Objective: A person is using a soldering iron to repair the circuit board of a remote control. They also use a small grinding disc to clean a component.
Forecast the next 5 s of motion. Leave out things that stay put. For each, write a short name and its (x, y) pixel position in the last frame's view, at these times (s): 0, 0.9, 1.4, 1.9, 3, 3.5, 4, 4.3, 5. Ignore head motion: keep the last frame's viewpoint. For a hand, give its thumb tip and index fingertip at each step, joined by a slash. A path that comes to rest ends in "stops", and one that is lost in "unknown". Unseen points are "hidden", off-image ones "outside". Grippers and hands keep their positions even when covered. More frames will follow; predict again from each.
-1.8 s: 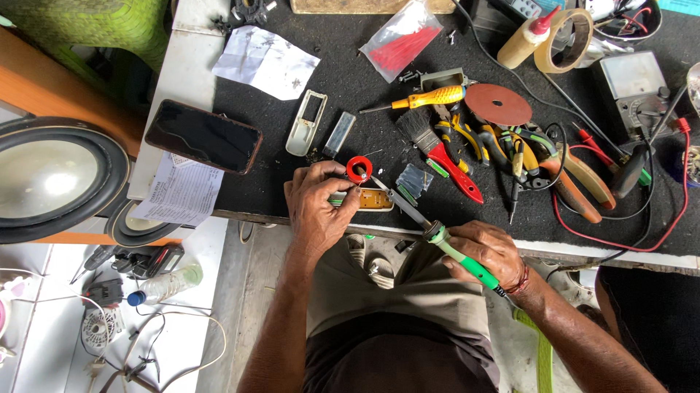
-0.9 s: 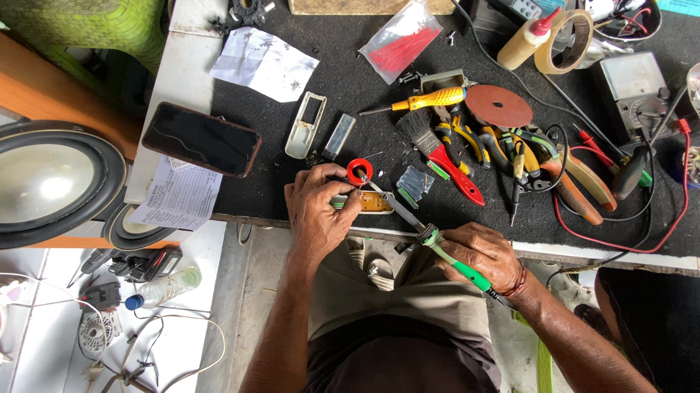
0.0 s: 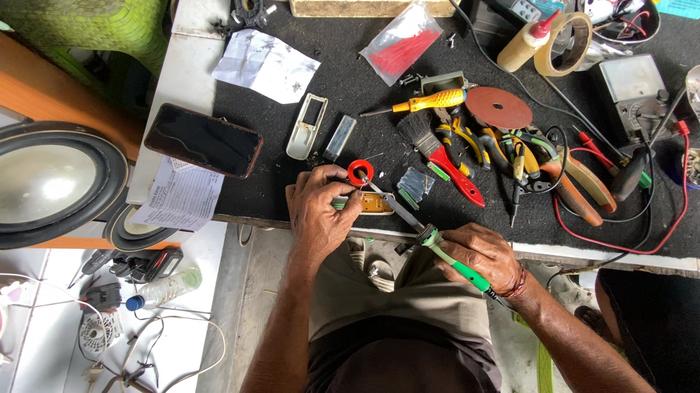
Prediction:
right hand: (439, 260)/(437, 249) (438, 260)/(437, 249) (438, 261)/(436, 250) (438, 262)/(435, 251) (441, 261)/(439, 251) (443, 259)/(443, 248) (442, 260)/(444, 247) (443, 259)/(443, 247) (446, 257)/(449, 242)

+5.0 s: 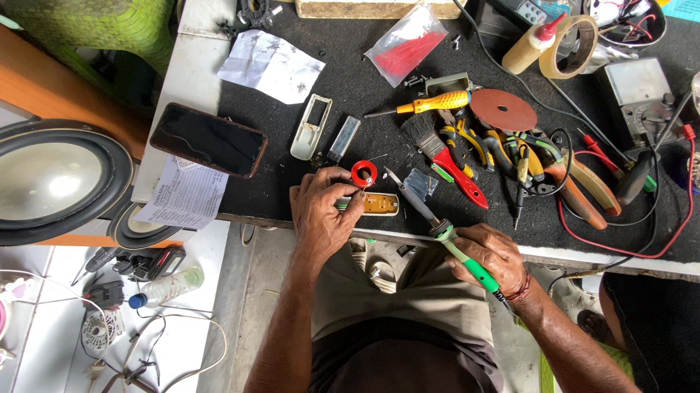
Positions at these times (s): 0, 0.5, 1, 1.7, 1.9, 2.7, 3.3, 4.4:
green-handled soldering iron: (445, 234) (453, 227) (457, 224) (458, 224) (457, 223) (453, 227) (451, 228) (440, 242)
right hand: (450, 258)/(453, 243) (456, 254)/(463, 237) (460, 253)/(467, 234) (460, 253)/(468, 233) (460, 253)/(468, 233) (458, 255)/(464, 237) (457, 255)/(463, 239) (448, 266)/(449, 252)

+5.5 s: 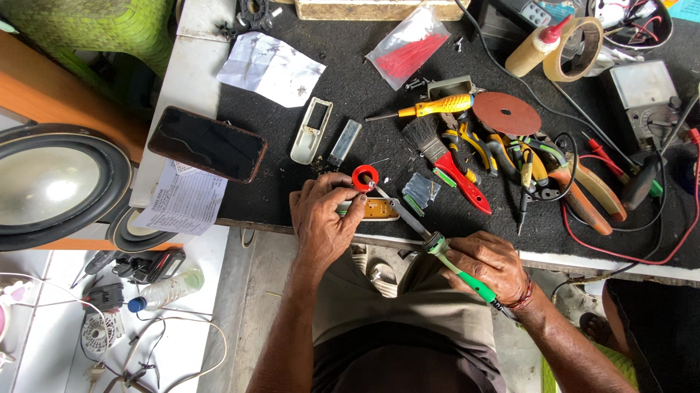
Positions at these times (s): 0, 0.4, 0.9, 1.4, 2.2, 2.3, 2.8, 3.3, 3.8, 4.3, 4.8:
green-handled soldering iron: (436, 245) (435, 244) (435, 244) (434, 245) (434, 245) (434, 245) (437, 245) (448, 236) (450, 234) (453, 232) (470, 226)
right hand: (445, 269)/(443, 259) (444, 269)/(441, 259) (444, 269)/(440, 261) (443, 270)/(440, 260) (445, 269)/(439, 261) (444, 269)/(440, 260) (444, 269)/(442, 259) (452, 264)/(455, 250) (454, 261)/(458, 246) (457, 261)/(461, 245) (471, 257)/(482, 237)

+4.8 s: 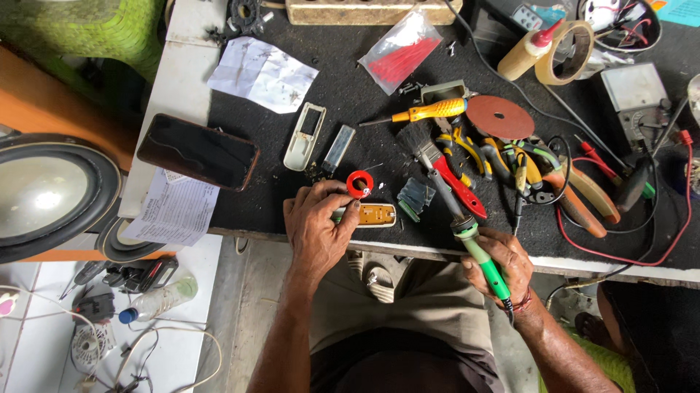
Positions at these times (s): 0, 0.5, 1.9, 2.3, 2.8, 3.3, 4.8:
green-handled soldering iron: (466, 230) (467, 229) (466, 229) (467, 230) (517, 252) (642, 228) outside
left hand: (356, 204)/(355, 204) (355, 204)/(355, 205) (359, 207)/(356, 205) (361, 209)/(359, 203) (352, 212)/(331, 177) (326, 201)/(323, 183) unknown
right hand: (467, 262)/(478, 242) (468, 261)/(480, 242) (465, 260)/(477, 240) (464, 264)/(472, 243) (491, 280)/(508, 263) (590, 255)/(620, 238) outside

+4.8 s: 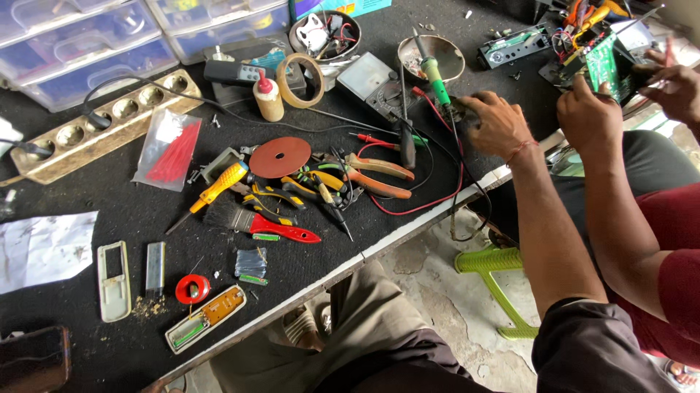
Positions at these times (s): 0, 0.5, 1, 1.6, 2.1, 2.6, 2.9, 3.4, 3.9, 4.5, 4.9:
tiny silver component: (194, 291) (194, 291) (194, 291) (179, 289) (166, 324) (168, 331) (170, 328) (164, 291) (189, 287) stops
right hand: (473, 128)/(459, 100) (465, 127)/(452, 104) (332, 286)/(294, 265) (241, 299)/(199, 287) (226, 322)/(174, 315) (234, 323)/(178, 321) (250, 304)/(203, 303) (325, 265)/(315, 245) (333, 273)/(319, 250) (361, 250)/(356, 234) (456, 59)/(453, 58)

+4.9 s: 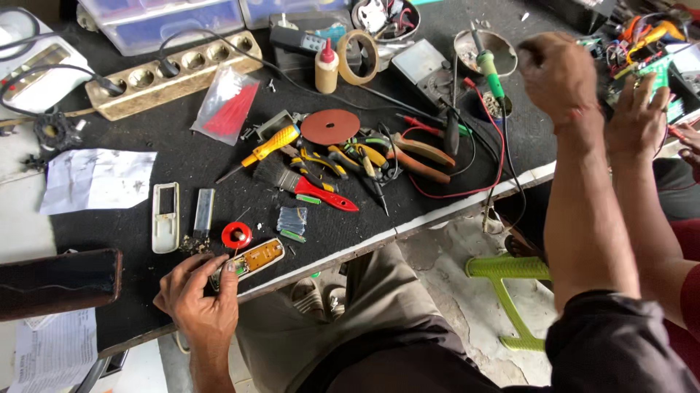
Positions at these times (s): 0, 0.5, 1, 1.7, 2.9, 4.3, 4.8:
green-handled soldering iron: (487, 62) (487, 62) (504, 56) (338, 253) (324, 256) stops
left hand: (230, 265)/(226, 259) (234, 259)/(228, 256) (228, 262)/(230, 257) (236, 255)/(233, 255) stops
right hand: (520, 53)/(515, 52) (493, 69)/(481, 67) (496, 87)/(497, 68) (367, 271)/(357, 262) (352, 275)/(341, 268) (349, 276)/(339, 271) (349, 278)/(339, 273)

